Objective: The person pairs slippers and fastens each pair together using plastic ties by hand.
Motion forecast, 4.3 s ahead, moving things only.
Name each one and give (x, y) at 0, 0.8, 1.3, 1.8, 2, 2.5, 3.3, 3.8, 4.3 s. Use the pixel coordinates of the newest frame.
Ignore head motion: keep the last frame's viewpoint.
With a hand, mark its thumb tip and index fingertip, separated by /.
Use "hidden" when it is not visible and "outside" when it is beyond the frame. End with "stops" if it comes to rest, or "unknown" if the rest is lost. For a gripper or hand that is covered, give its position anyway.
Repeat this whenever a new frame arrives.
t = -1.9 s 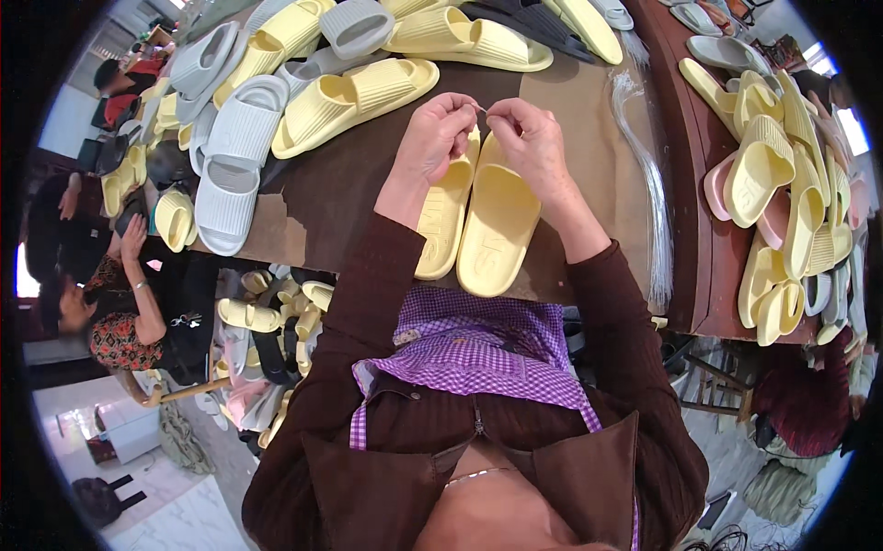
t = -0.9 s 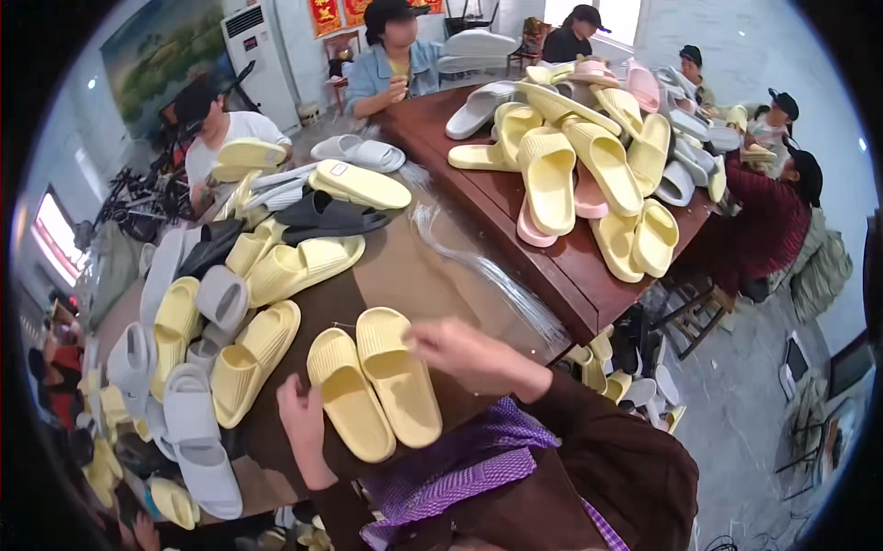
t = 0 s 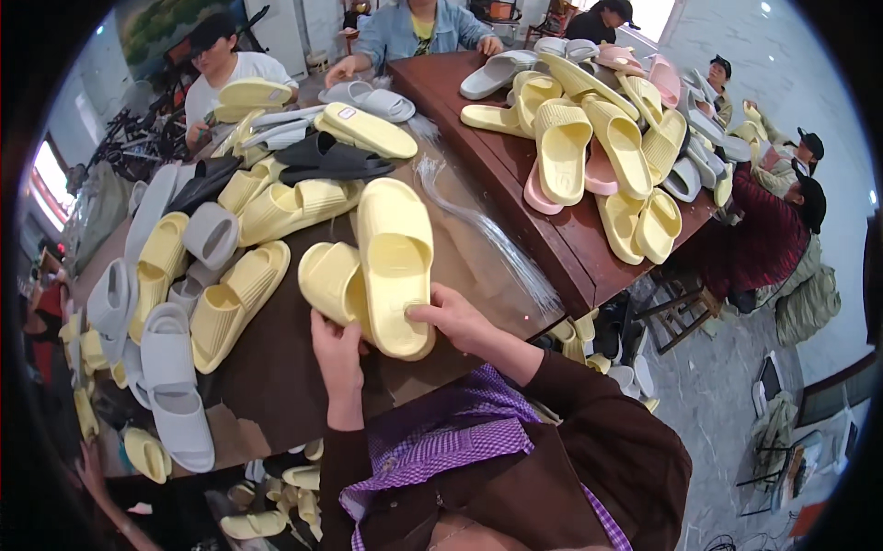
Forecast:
yellow ribbed slipper: (338, 289) (576, 100) hidden hidden hidden hidden hidden hidden hidden
yellow ribbed slipper: (396, 267) (553, 127) hidden hidden hidden hidden hidden hidden hidden
yellow ribbed slipper: (252, 287) (252, 287) (263, 282) (376, 351) (398, 349) (357, 316) (287, 385) (322, 346) (322, 346)
yellow ribbed slipper: (225, 321) (225, 321) (230, 316) (315, 304) (341, 296) (367, 250) (432, 226) (378, 303) (378, 303)
left hand: (354, 314)/(335, 293) (260, 327)/(241, 324) (222, 341)/(208, 335) (277, 307)/(259, 276) (313, 305)/(297, 273) (344, 369)/(321, 350) (208, 383)/(200, 358) (260, 283)/(252, 273) (302, 296)/(294, 281)
right hand: (409, 309)/(401, 293) (569, 100)/(561, 97) (397, 244)/(384, 242) (318, 251)/(310, 241) (330, 237)/(324, 237) (392, 194)/(380, 198) (455, 150)/(437, 152) (408, 201)/(407, 193) (462, 201)/(462, 198)

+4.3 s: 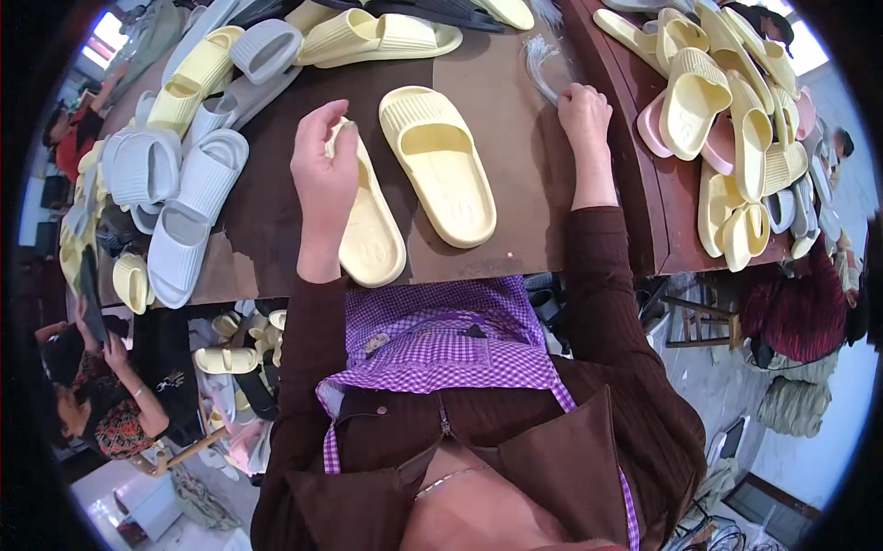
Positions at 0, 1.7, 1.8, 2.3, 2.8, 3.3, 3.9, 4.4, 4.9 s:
thin clear plastic tie: hidden (520, 98) (518, 98) (518, 102) (427, 101) (381, 221) (434, 262) (448, 144) (456, 114)
left hand: (349, 128)/(345, 109) (515, 100)/(520, 103) (514, 100)/(519, 102) (515, 95)/(514, 93) (351, 117)/(358, 116) (361, 224)/(373, 220) (400, 256)/(420, 263) (414, 152)/(430, 148) (416, 144)/(432, 143)
right hand: (566, 96)/(566, 93) (536, 95)/(534, 90) (533, 97)/(530, 92) (518, 107)/(513, 99) (555, 110)/(555, 104) (440, 207)/(427, 193) (456, 252)/(452, 245) (463, 131)/(445, 120) (440, 79)/(455, 87)

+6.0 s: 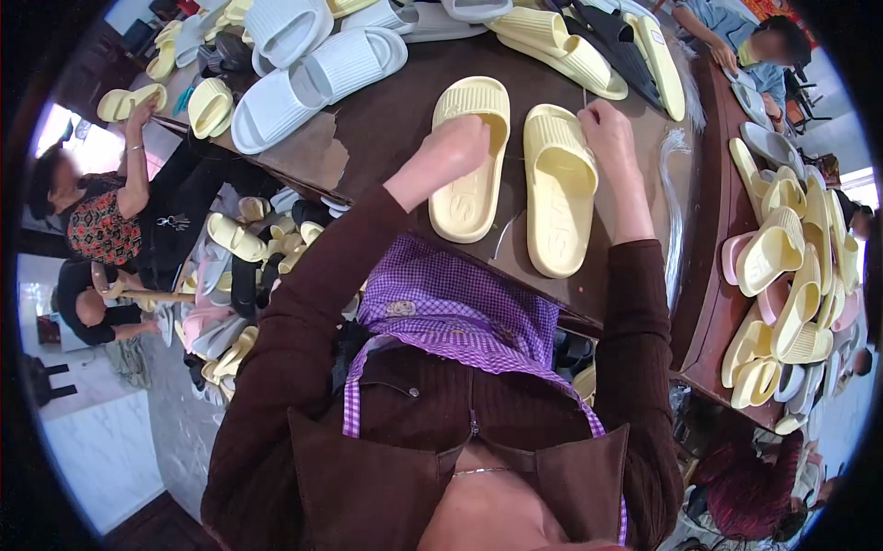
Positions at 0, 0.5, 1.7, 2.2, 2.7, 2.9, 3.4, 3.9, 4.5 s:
yellow ribbed slipper: (469, 160) (469, 158) (506, 198) stops
thin clear plastic tie: (541, 149) (497, 83) (572, 100) (566, 112) (565, 116) (566, 117) (562, 120) (559, 127) hidden
left hand: (484, 137)/(479, 150) (491, 138)/(487, 143) (558, 96)/(566, 98) (558, 104)/(565, 103) (559, 110)/(566, 114) (559, 111)/(565, 116) (555, 116)/(559, 121) (554, 125)/(554, 127) (466, 158)/(462, 137)
right hand: (585, 112)/(589, 110) (501, 81)/(500, 80) (573, 115)/(570, 110) (571, 122)/(572, 121) (570, 126)/(572, 123) (570, 127)/(572, 123) (570, 130)/(570, 129) (565, 135)/(562, 135) (609, 249)/(619, 241)

